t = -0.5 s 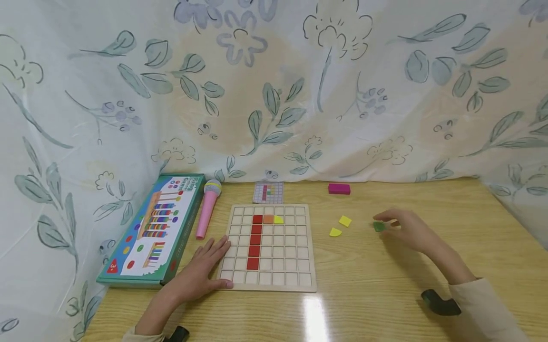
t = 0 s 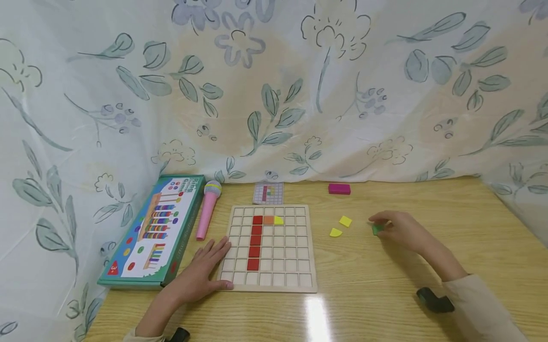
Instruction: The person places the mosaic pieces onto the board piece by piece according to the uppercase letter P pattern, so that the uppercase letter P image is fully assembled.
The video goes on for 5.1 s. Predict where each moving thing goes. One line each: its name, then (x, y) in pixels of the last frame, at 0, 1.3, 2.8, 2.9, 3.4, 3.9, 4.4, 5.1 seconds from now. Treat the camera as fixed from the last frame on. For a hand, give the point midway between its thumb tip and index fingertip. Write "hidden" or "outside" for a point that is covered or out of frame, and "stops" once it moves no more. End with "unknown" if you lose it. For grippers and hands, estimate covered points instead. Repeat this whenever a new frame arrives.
green square mosaic piece: (377, 229) (290, 233) (267, 241) stops
yellow quarter-circle mosaic piece: (335, 232) (335, 232) (335, 232) (335, 232) (333, 231) (332, 231) (303, 233) (277, 241)
right hand: (377, 228) (287, 230) (311, 220) (322, 220) (337, 228) (332, 229) (304, 230) (274, 237)

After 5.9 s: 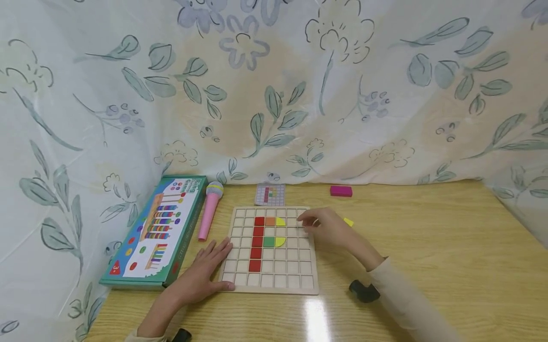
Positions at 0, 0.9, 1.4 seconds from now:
yellow square mosaic piece: (348, 221) (337, 225) (294, 226)
right hand: (303, 226) (338, 219) (293, 222)

